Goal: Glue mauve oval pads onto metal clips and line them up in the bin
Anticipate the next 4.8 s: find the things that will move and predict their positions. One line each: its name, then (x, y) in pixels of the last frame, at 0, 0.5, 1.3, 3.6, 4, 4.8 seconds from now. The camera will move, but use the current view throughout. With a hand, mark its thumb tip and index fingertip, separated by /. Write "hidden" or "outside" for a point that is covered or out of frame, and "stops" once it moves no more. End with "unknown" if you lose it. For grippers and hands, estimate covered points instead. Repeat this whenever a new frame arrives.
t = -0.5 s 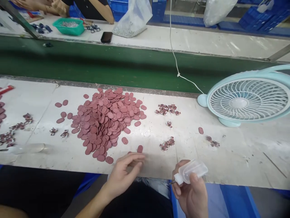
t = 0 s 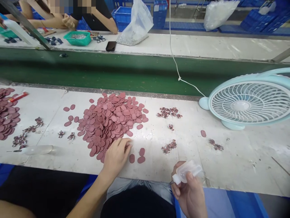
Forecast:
translucent glue bottle: (188, 172) (185, 173) (178, 176) hidden (203, 155) (206, 157)
mauve oval pad: hidden hidden hidden (158, 177) (153, 172) (147, 168)
left hand: (131, 146)/(132, 142) (147, 163)/(148, 154) (166, 185)/(166, 188) (156, 179)/(159, 170) (151, 172)/(154, 166) (146, 168)/(149, 163)
right hand: (188, 170)/(178, 169) (186, 170)/(176, 169) (176, 177)/(168, 170) unknown

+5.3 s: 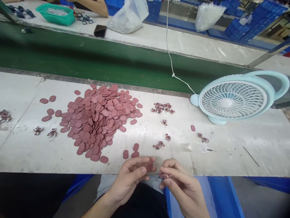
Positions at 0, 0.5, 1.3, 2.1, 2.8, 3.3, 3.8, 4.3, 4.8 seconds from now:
mauve oval pad: (149, 166) (150, 171) (150, 168) (179, 190) hidden hidden hidden hidden hidden
mauve oval pad: (126, 154) (126, 154) (126, 154) (129, 155) hidden hidden hidden (133, 163) (154, 172)
metal clip with mauve trim: (164, 176) (154, 171) (153, 166) (183, 195) hidden hidden hidden hidden hidden
left hand: (146, 167)/(149, 160) (149, 175)/(148, 166) (149, 172)/(149, 175) (127, 158)/(128, 150) unknown
right hand: (165, 178)/(161, 169) (154, 178)/(152, 173) (153, 171)/(152, 168) (180, 190)/(178, 191) (167, 185)/(166, 184) (172, 183)/(172, 182) (168, 178)/(169, 177) (190, 183)/(186, 184) (209, 148)/(201, 142)

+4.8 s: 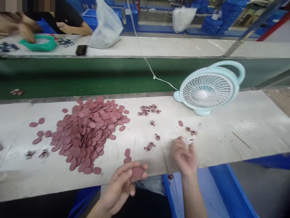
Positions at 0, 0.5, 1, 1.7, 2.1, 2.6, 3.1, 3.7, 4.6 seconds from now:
translucent glue bottle: (182, 142) (175, 177) (171, 177) (169, 180) (178, 146) (178, 143) stops
mauve oval pad: (138, 173) (132, 174) (129, 172) (129, 172) (127, 169) (119, 166) (120, 168) (129, 173) (130, 171)
metal clip with mauve trim: hidden hidden hidden hidden (140, 149) (140, 149) (145, 152) (128, 171) (132, 169)
left hand: (133, 169)/(138, 165) (135, 172)/(142, 166) (134, 171)/(140, 164) (134, 171)/(140, 164) (130, 167)/(135, 162) (121, 164)/(127, 158) (123, 165)/(129, 160) (131, 174)/(133, 168) (134, 172)/(136, 178)
right hand: (192, 140)/(183, 136) (158, 178)/(159, 166) (153, 172)/(155, 164) (152, 177)/(154, 165) (181, 145)/(176, 137) (145, 155)/(143, 149) (149, 154)/(146, 151) (135, 173)/(134, 170) (138, 173)/(136, 171)

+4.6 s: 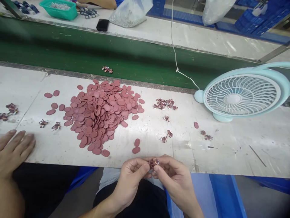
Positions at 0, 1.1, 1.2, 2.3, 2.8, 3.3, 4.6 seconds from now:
mauve oval pad: (152, 163) hidden hidden hidden hidden (120, 148) (140, 155)
metal clip with mauve trim: (155, 162) (180, 178) (180, 177) hidden hidden (172, 148) (172, 148)
small bunch of metal clips: (107, 70) (107, 70) (107, 70) (107, 70) (135, 79) (158, 87) hidden
left hand: (150, 164)/(151, 171) (144, 188)/(151, 186) (139, 184)/(144, 182) unknown
right hand: (155, 167)/(152, 164) (181, 180)/(178, 176) (183, 178)/(180, 174) (172, 153)/(169, 152) (137, 73)/(139, 69) (156, 94)/(157, 91) (149, 158)/(146, 154)

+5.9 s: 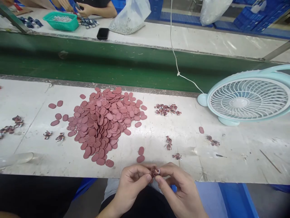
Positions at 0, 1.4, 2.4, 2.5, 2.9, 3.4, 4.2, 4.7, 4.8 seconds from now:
translucent glue bottle: (204, 153) (204, 153) (204, 153) (204, 153) (204, 153) (204, 153) (198, 187) (199, 190) (202, 191)
mauve oval pad: (153, 171) (173, 172) hidden hidden hidden hidden hidden hidden hidden
mauve oval pad: (141, 151) (141, 151) (138, 155) (138, 155) (137, 157) (159, 176) (163, 176) stops
metal clip with mauve trim: (156, 171) (178, 175) (177, 187) (177, 187) (183, 186) hidden hidden hidden hidden
left hand: (151, 174)/(151, 178) (142, 163)/(146, 157) (148, 157)/(149, 154) (148, 158)/(149, 154) (139, 159)/(139, 150) (159, 178)/(162, 168) (162, 180)/(164, 168) stops
right hand: (157, 177)/(154, 173) (181, 176)/(179, 172) (178, 188)/(179, 187) (178, 188)/(178, 186) (190, 193)/(188, 196) (219, 149)/(209, 148) (188, 185)/(185, 173) (189, 186)/(188, 173) (194, 188)/(190, 173)

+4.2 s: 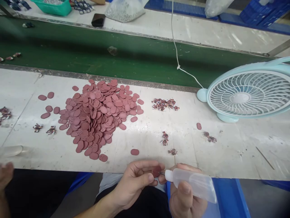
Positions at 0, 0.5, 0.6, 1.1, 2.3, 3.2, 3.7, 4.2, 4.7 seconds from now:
translucent glue bottle: (192, 183) (193, 186) (196, 188) (197, 191) (201, 148) stops
mauve oval pad: (156, 171) (157, 171) (156, 171) (158, 171) (150, 168) (155, 172) (156, 171) (156, 171) (205, 187)
metal clip with mauve trim: (173, 151) (173, 151) (173, 151) (173, 151) (175, 163) (160, 170) (160, 168) (160, 168) (210, 192)
left hand: (155, 176)/(158, 164) (156, 176)/(158, 164) (155, 175)/(159, 164) (156, 176)/(159, 163) (150, 172)/(153, 162) (154, 179)/(152, 179) (155, 177)/(155, 182) (157, 177)/(156, 181) (134, 159)/(141, 153)
right hand: (181, 181)/(179, 168) (183, 182)/(182, 169) (187, 184)/(184, 169) (187, 188)/(185, 171) (174, 164)/(172, 160) (159, 175)/(156, 171) (159, 174)/(156, 168) (159, 172)/(156, 168) (211, 193)/(210, 190)

